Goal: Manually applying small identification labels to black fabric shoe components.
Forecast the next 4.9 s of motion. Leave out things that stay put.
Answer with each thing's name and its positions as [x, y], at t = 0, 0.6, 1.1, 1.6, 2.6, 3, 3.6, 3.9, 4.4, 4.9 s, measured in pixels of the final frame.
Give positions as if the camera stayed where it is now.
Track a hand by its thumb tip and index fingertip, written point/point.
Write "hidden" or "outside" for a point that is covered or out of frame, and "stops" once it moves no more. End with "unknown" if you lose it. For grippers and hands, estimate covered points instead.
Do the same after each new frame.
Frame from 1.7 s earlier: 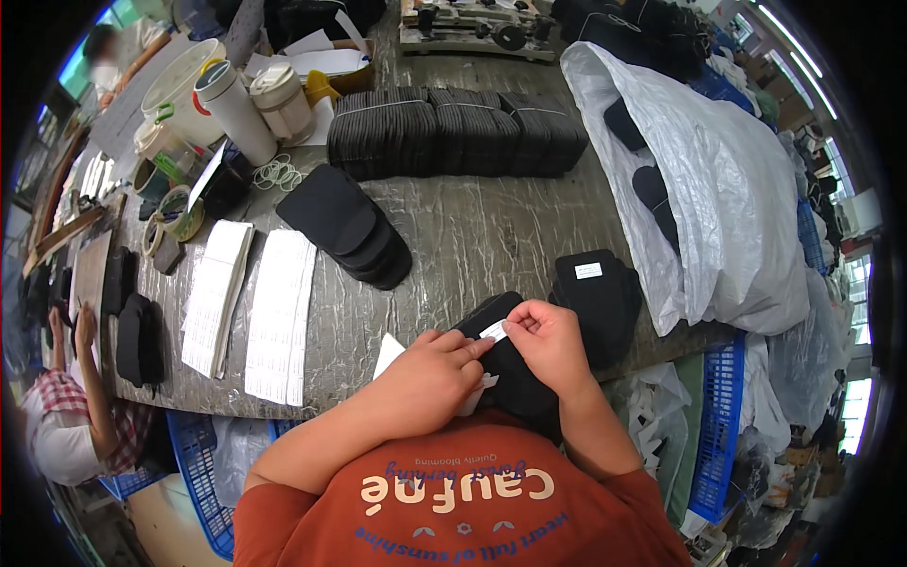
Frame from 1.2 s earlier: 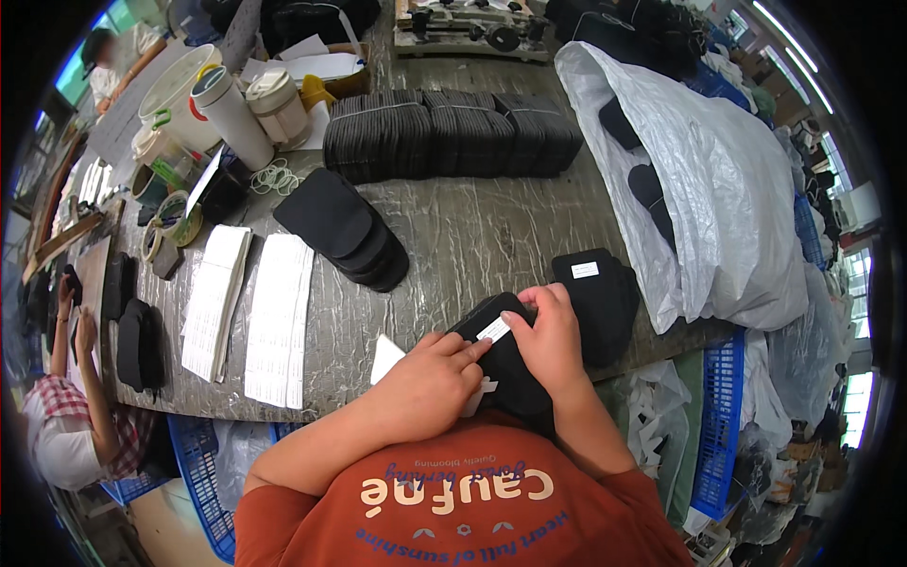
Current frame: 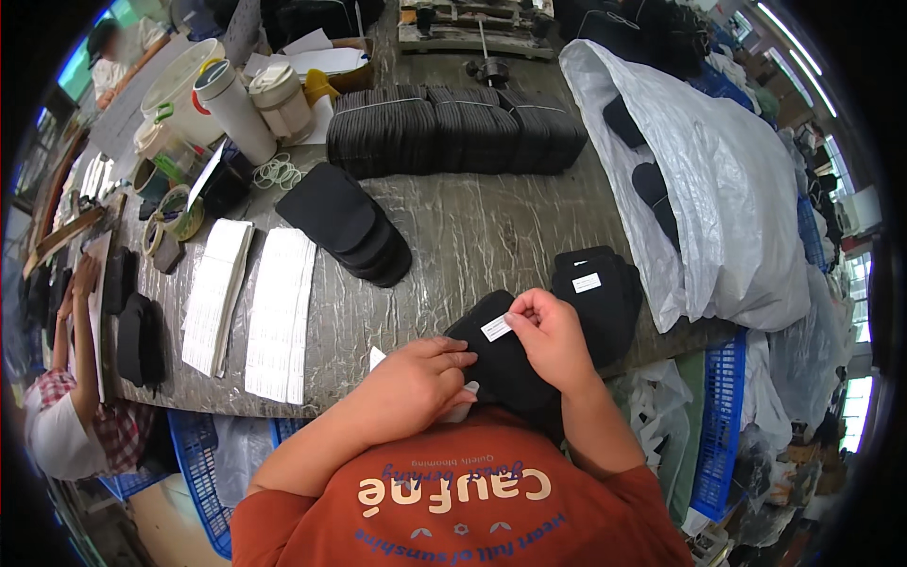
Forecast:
white label backing sheet: [442, 394] [441, 393] [442, 392] [465, 384] [440, 357] [458, 397] [466, 396] [466, 395] [454, 394] [445, 375]
black fabric shoe piece: [507, 354] [507, 354] [507, 355] [595, 306] [597, 305] [597, 305] [597, 305] [597, 305] hidden hidden
black fabric shoe piece: hidden hidden hidden [501, 352] [501, 352] [501, 352] [501, 352] [501, 352] [563, 312] [596, 303]
small white label: [496, 327] [488, 333] [490, 331] [594, 281] [595, 281] [595, 281] [595, 281] [595, 281] hidden hidden
small white label: hidden hidden hidden hidden [480, 343] [488, 332] [487, 330] [486, 327] [561, 285] [587, 273]
left hand: [462, 400]/[451, 383] [472, 394]/[458, 380] [472, 392]/[458, 379] [469, 360]/[459, 356] [437, 331]/[416, 332] [466, 398]/[461, 378] [474, 393]/[459, 378] [475, 394]/[458, 379] [461, 381]/[454, 366] [444, 349]/[438, 342]
right hand: [506, 316]/[511, 316] [496, 322]/[501, 319] [501, 316]/[517, 298] [596, 275]/[611, 269] [487, 334]/[493, 331] [496, 321]/[499, 321] [494, 322]/[498, 314] [493, 320]/[507, 300] [580, 270]/[592, 269] [495, 339]/[502, 334]

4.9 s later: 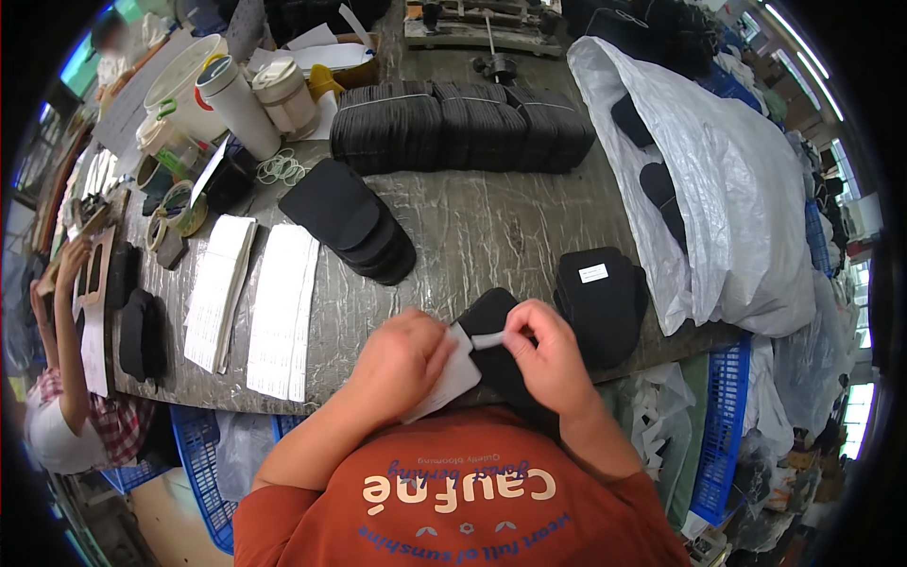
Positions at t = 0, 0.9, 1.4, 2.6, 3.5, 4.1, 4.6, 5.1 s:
white label backing sheet: [448, 374] [453, 397] [461, 397] [453, 395] [450, 390] [454, 387] [466, 381] [446, 388]
black fabric shoe piece: [503, 352] [503, 352] [505, 350] [601, 305] [601, 305] hidden hidden hidden
black fabric shoe piece: hidden hidden hidden [501, 351] [501, 351] [601, 313] [587, 315] [587, 315]
black fabric shoe piece: hidden hidden hidden hidden hidden [525, 339] [505, 326] [491, 345]
small white label: [488, 340] [489, 329] [494, 321] [599, 277] [599, 277] hidden hidden hidden
small white label: hidden hidden hidden [487, 329] [485, 326] [602, 284] [578, 294] [578, 294]
small white label: hidden hidden hidden hidden hidden hidden [484, 335] [465, 343]
left hand: [447, 348]/[442, 341] [478, 390]/[460, 376] [463, 388]/[454, 375] [460, 388]/[455, 373] [468, 390]/[457, 378] [440, 378]/[440, 370] [463, 347]/[451, 349] [441, 342]/[427, 355]
right hand: [499, 339]/[506, 334] [497, 320]/[504, 311] [510, 301]/[524, 296] [495, 323]/[501, 326] [494, 313]/[506, 308] [609, 273]/[622, 274] [504, 340]/[520, 298] [480, 342]/[486, 333]

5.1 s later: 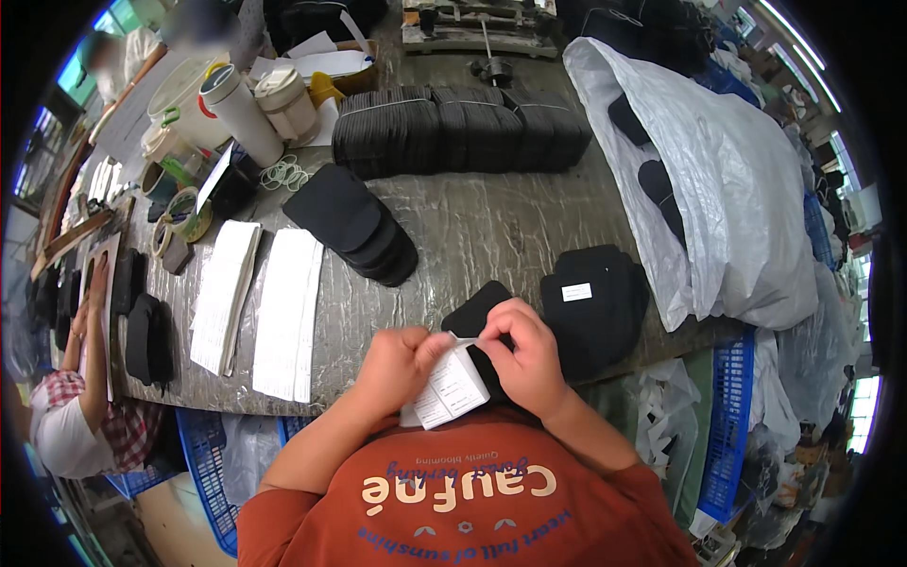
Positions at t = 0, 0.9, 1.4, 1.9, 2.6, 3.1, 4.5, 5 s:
white label backing sheet: [449, 387] [461, 386] [461, 387] [454, 392] [448, 344] [441, 348] [425, 378] [440, 390]
black fabric shoe piece: [489, 340] [489, 340] [489, 340] [531, 329] [587, 313] stops
black fabric shoe piece: hidden hidden hidden [483, 307] [483, 307] [483, 307] [483, 307] [487, 345]
small white label: [466, 342] [481, 322] [479, 320] [528, 302] [571, 288] stops
left hand: [443, 341]/[430, 354] [468, 381]/[451, 370] [469, 381]/[451, 370] [450, 380]/[434, 374] [439, 334]/[430, 318] [437, 333]/[425, 328] [464, 382]/[453, 368] [453, 387]/[439, 379]
right hand: [481, 340]/[487, 332] [491, 311]/[493, 311] [491, 312]/[505, 293] [539, 288]/[556, 281] [459, 352]/[466, 322] [468, 349]/[477, 330] [484, 316]/[497, 294] [497, 300]/[510, 300]

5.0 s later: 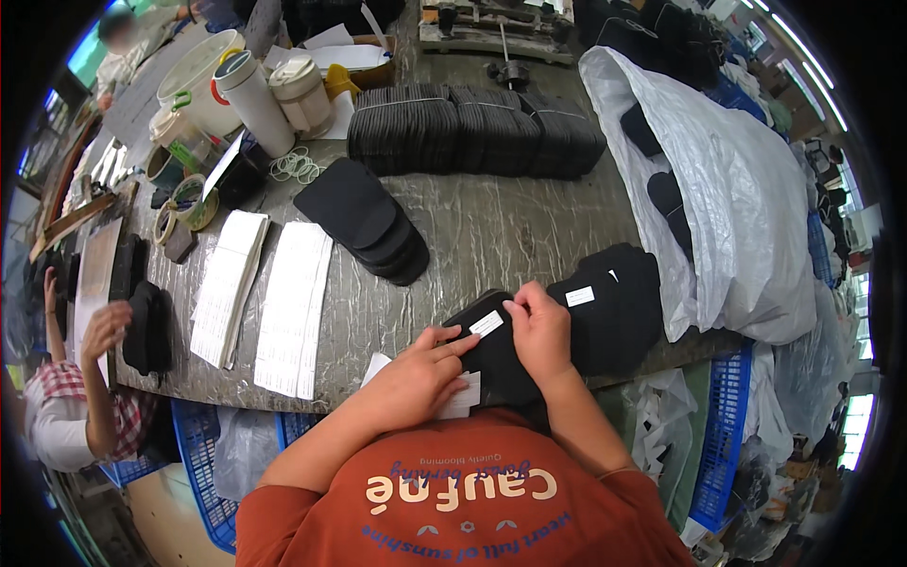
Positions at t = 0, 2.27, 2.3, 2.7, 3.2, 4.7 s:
white label backing sheet: [446, 391] [438, 397] [438, 397] [464, 374] [431, 390] [440, 395]
black fabric shoe piece: [496, 349] [598, 315] [598, 315] hidden hidden hidden
black fabric shoe piece: hidden [504, 344] [513, 340] [598, 310] stops
black fabric shoe piece: hidden hidden hidden [494, 347] [494, 347] [530, 335]
small white label: [486, 325] [581, 288] [581, 288] hidden hidden hidden
small white label: hidden [496, 317] [506, 311] [586, 282] stops
small white label: hidden hidden hidden [478, 335] [479, 330] [521, 306]
left hand: [459, 389]/[446, 381] [453, 378]/[445, 371] [453, 377]/[445, 370] [460, 348]/[450, 352] [454, 380]/[454, 365] [448, 373]/[449, 365]
right hand: [505, 304]/[518, 305] [514, 301]/[526, 300] [528, 296]/[540, 295] [500, 342]/[509, 333] [488, 322]/[489, 321] [543, 291]/[555, 292]

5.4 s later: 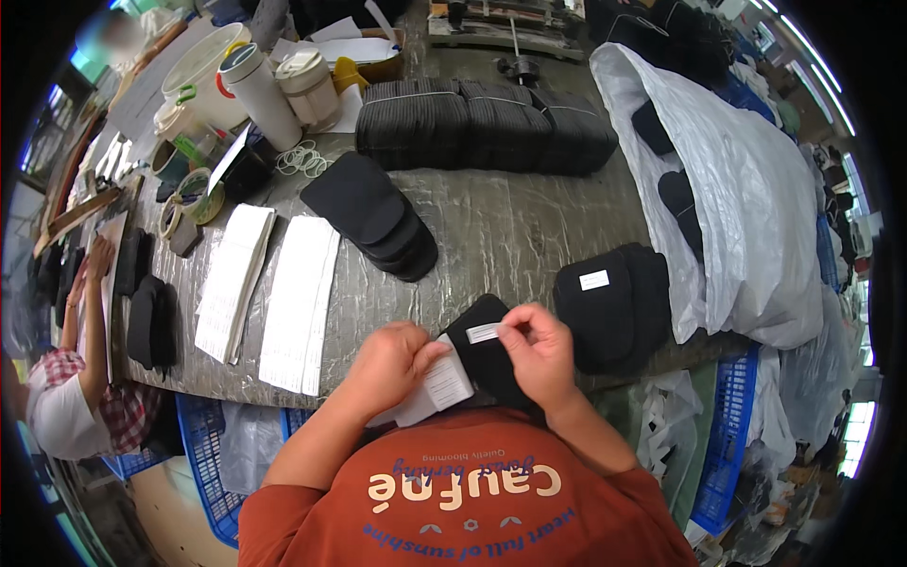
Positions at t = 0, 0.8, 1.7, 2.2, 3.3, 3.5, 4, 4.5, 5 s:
white label backing sheet: [437, 384] [428, 392] [452, 386] [440, 365] [411, 401] [411, 401] [406, 396] [428, 400] [441, 372]
black fabric shoe piece: [492, 354] [492, 354] [565, 316] [588, 306] [588, 306] [588, 306] [588, 306] [588, 306] hidden
black fabric shoe piece: hidden hidden [489, 355] [489, 355] [489, 355] [489, 355] [489, 355] [491, 338] [589, 306]
small white label: [483, 333] [480, 335] [563, 288] [579, 276] [579, 276] [579, 276] [579, 276] [579, 276] hidden
small white label: hidden hidden hidden hidden [476, 335] [475, 334] [474, 332] [483, 316] [537, 295]
left hand: [443, 357]/[426, 356] [466, 390]/[455, 377] [457, 368]/[448, 360] [449, 336]/[440, 317] [452, 394]/[443, 378] [454, 394]/[444, 378] [460, 389]/[447, 377] [450, 381]/[437, 373] [445, 339]/[438, 336]
right hand: [494, 329]/[500, 331] [489, 326]/[492, 324] [576, 277]/[587, 276] [459, 362]/[466, 327] [483, 326]/[485, 324] [482, 324]/[484, 323] [483, 322]/[496, 304] [504, 295]/[514, 294] [560, 294]/[569, 281]

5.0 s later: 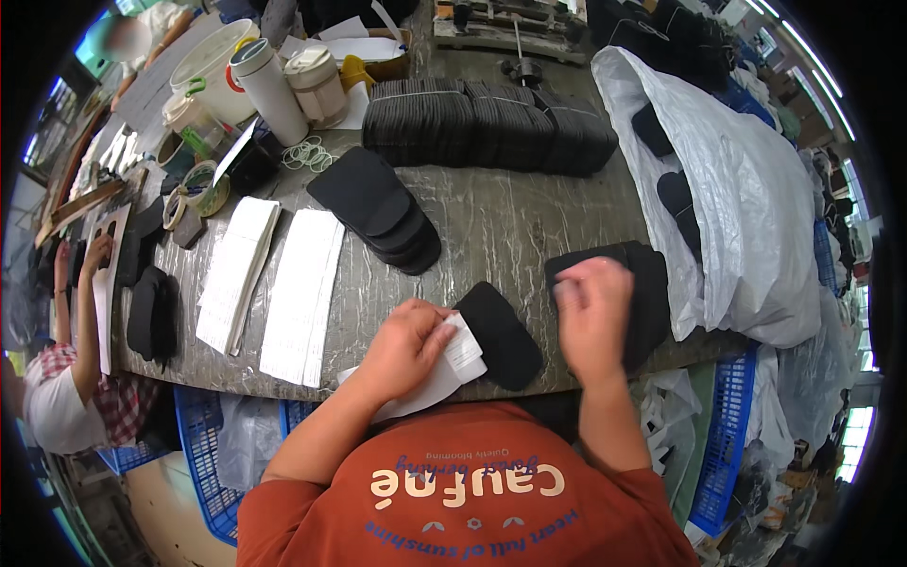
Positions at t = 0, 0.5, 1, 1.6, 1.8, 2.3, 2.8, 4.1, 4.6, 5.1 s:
white label backing sheet: [444, 366] [412, 388] [405, 388] [399, 382] [400, 385] [437, 376] [434, 365] [397, 390] [398, 396] [417, 390]
black fabric shoe piece: [500, 336] [500, 336] [500, 336] [500, 336] [489, 339] [586, 302] stops
small white label: [539, 293] [596, 271] [596, 271] [596, 271] [596, 271] hidden hidden hidden hidden hidden
small white label: hidden [483, 315] [476, 324] [474, 321] [476, 321] [586, 272] stops
small white label: hidden hidden hidden hidden hidden hidden [466, 326] [469, 323] [476, 312] [481, 308]
left hand: [448, 333]/[442, 330] [453, 369]/[447, 356] [456, 378]/[455, 358] [456, 374]/[448, 364] [453, 377]/[445, 367] [451, 353]/[442, 353] [431, 339]/[425, 338] [455, 377]/[447, 370] [442, 377]/[437, 371] [446, 363]/[438, 361]
right hand: [562, 291]/[571, 278] [493, 307]/[497, 306] [485, 315]/[488, 315] [486, 311]/[498, 302] [491, 301]/[504, 295] [604, 266]/[613, 265] [477, 323]/[483, 321] [478, 316]/[492, 300] [488, 300]/[499, 298] [506, 291]/[512, 297]

